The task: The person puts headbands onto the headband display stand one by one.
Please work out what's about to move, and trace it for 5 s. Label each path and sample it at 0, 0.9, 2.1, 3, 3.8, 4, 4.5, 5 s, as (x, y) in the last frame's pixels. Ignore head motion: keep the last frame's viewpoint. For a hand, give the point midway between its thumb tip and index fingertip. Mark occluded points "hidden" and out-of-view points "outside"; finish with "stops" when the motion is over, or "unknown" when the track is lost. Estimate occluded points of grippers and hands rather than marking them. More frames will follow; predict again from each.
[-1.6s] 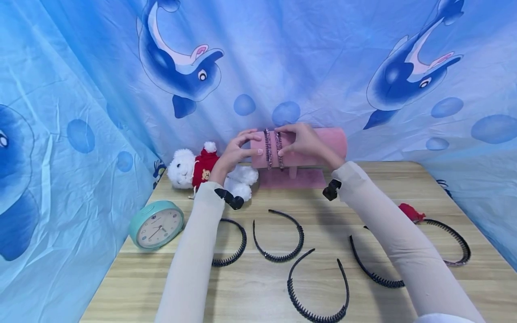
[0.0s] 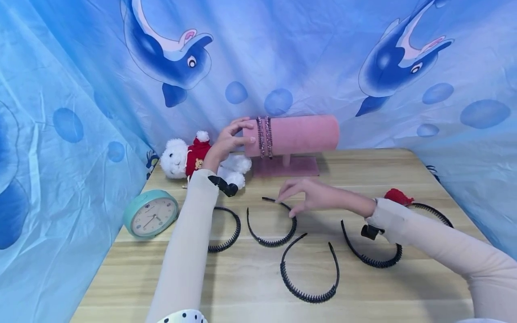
black toothed headband: (309, 273) (309, 273) (313, 272) (323, 249) (313, 217) (313, 200) (331, 173) (353, 166)
right hand: (279, 212) (281, 260) (283, 258) (300, 227) (313, 196) (322, 183) (348, 164) (371, 160)

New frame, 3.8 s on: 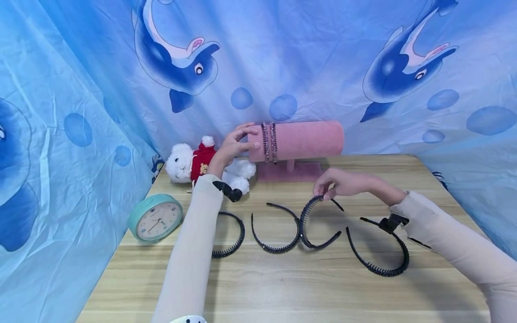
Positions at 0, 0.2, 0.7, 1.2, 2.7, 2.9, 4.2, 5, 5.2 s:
black toothed headband: (318, 222) (319, 204) (336, 178) (358, 171) (349, 132) (346, 134) (339, 137) stops
right hand: (318, 201) (327, 188) (354, 168) (376, 164) (353, 136) (348, 138) (338, 133) (337, 120) (335, 121)

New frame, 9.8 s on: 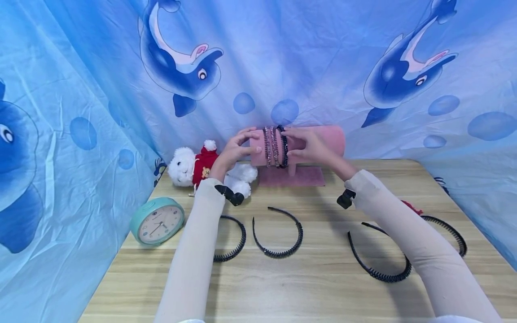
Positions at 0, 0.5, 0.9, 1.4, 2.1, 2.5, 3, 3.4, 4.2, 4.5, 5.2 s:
black toothed headband with small beads: (278, 233) (278, 233) (278, 233) (278, 233) (278, 233) (278, 233) (279, 233) (279, 231) (294, 206) (303, 197) (328, 184)
right hand: (282, 143) (280, 144) (283, 154) (285, 194) (293, 237) (295, 242) (296, 241) (296, 235) (306, 200) (313, 190) (341, 170)

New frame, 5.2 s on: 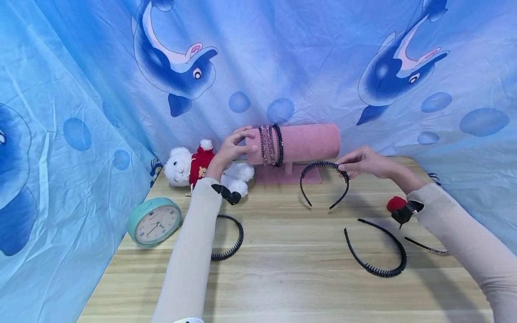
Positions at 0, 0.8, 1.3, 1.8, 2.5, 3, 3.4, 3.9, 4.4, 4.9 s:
black toothed headband with small beads: (324, 181) (343, 174) (359, 169) (358, 149) (347, 138) (337, 140) (336, 140) (334, 140) (326, 140) (315, 142)
right hand: (336, 167) (358, 163) (373, 157) (375, 144) (351, 132) (341, 134) (339, 135) (335, 131) (325, 134) (314, 135)

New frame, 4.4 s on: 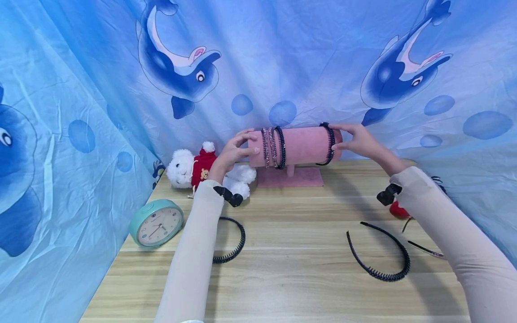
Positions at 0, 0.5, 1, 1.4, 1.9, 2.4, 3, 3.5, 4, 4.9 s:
black toothed headband with small beads: (329, 143) (317, 144) (309, 145) (304, 146) (297, 146) (292, 146) stops
right hand: (328, 136) (317, 137) (306, 138) (300, 138) (293, 137) (288, 141) (287, 144) (288, 145) (282, 153) (241, 234)

